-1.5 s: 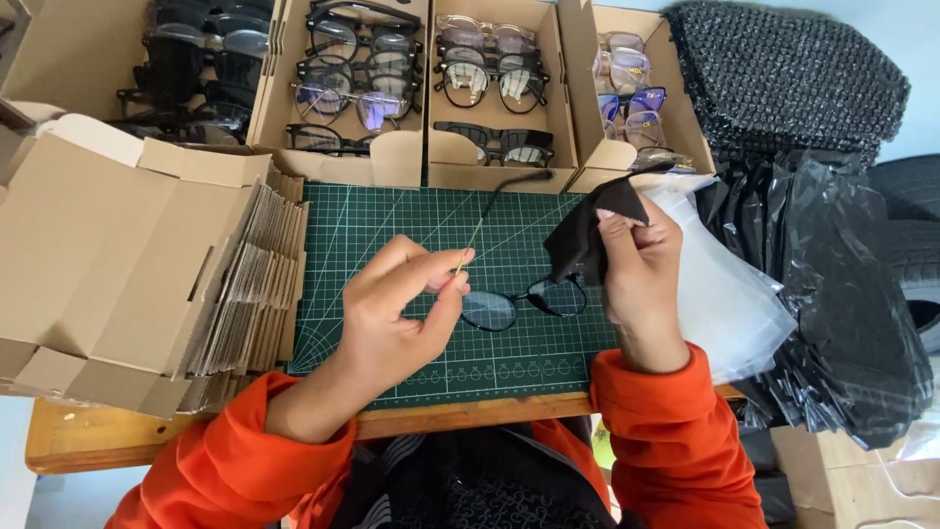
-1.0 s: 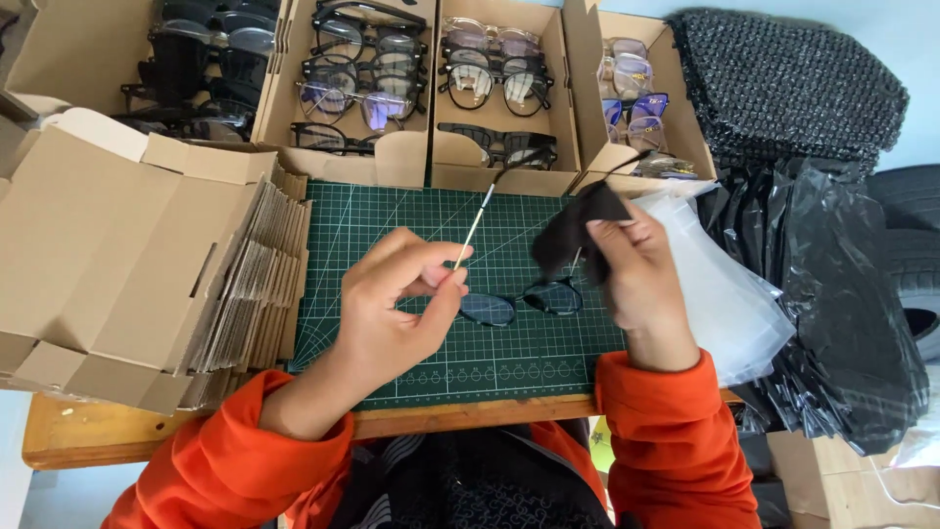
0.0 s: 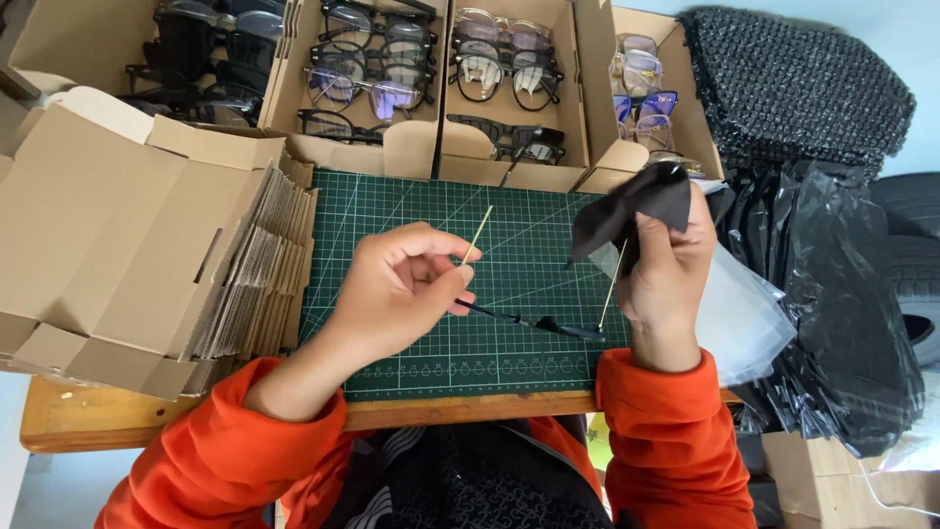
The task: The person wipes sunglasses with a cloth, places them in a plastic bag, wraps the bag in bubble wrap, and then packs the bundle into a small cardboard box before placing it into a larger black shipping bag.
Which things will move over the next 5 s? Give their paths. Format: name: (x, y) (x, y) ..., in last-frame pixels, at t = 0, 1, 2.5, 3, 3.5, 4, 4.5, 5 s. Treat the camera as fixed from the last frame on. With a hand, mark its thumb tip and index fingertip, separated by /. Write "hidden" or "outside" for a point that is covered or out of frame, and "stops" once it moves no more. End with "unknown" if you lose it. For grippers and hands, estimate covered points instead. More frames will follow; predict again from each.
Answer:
black-rimmed glasses with gold temples: (529, 320) (501, 277) (506, 271) (505, 280) (481, 279) (579, 286) (570, 256) (557, 272)
black cleaning cloth: (634, 209) (735, 204) (559, 273) (532, 282) (516, 296) (608, 291) (603, 239) (602, 251)
left hand: (466, 281)/(478, 258) (461, 265)/(477, 251) (488, 292)/(516, 300) (477, 286)/(505, 296) (440, 256)/(453, 242) (503, 322)/(509, 261) (509, 308)/(514, 306) (481, 289)/(498, 297)
right hand: (634, 195)/(639, 193) (736, 244)/(740, 197) (557, 269)/(553, 269) (525, 283)/(515, 295) (520, 293)/(513, 291) (596, 279)/(604, 276) (617, 233)/(602, 215) (610, 236)/(604, 232)

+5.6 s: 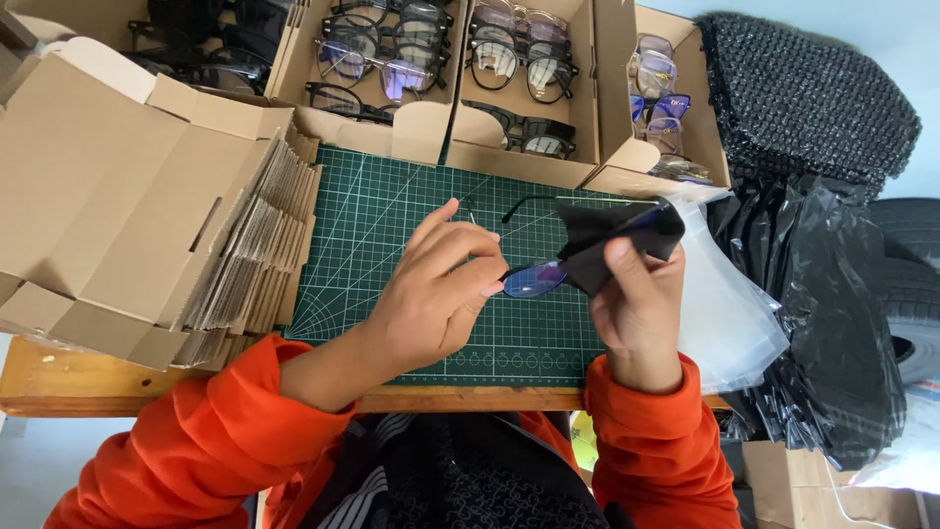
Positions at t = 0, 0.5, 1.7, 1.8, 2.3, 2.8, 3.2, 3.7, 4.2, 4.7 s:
black-rimmed glasses with gold temples: (570, 262) (579, 261) (576, 260) (578, 261) (557, 247) (569, 253) (574, 254) stops
black cleaning cloth: (614, 240) (622, 245) (632, 253) (629, 255) (612, 242) (615, 249) stops
left hand: (499, 278)/(508, 284) (499, 276)/(508, 280) (489, 270)/(500, 273) (492, 273)/(502, 276) (470, 255)/(485, 257) (482, 262)/(492, 262) (484, 263)/(495, 266) (493, 270)/(503, 272) stops
right hand: (620, 234)/(613, 220) (675, 227)/(630, 220) (632, 249)/(632, 235) (649, 243)/(646, 232) (582, 260)/(596, 244) (582, 249)/(599, 242) (637, 224)/(613, 224) (651, 231)/(626, 237) (605, 244)/(612, 240) (608, 240)/(614, 238)

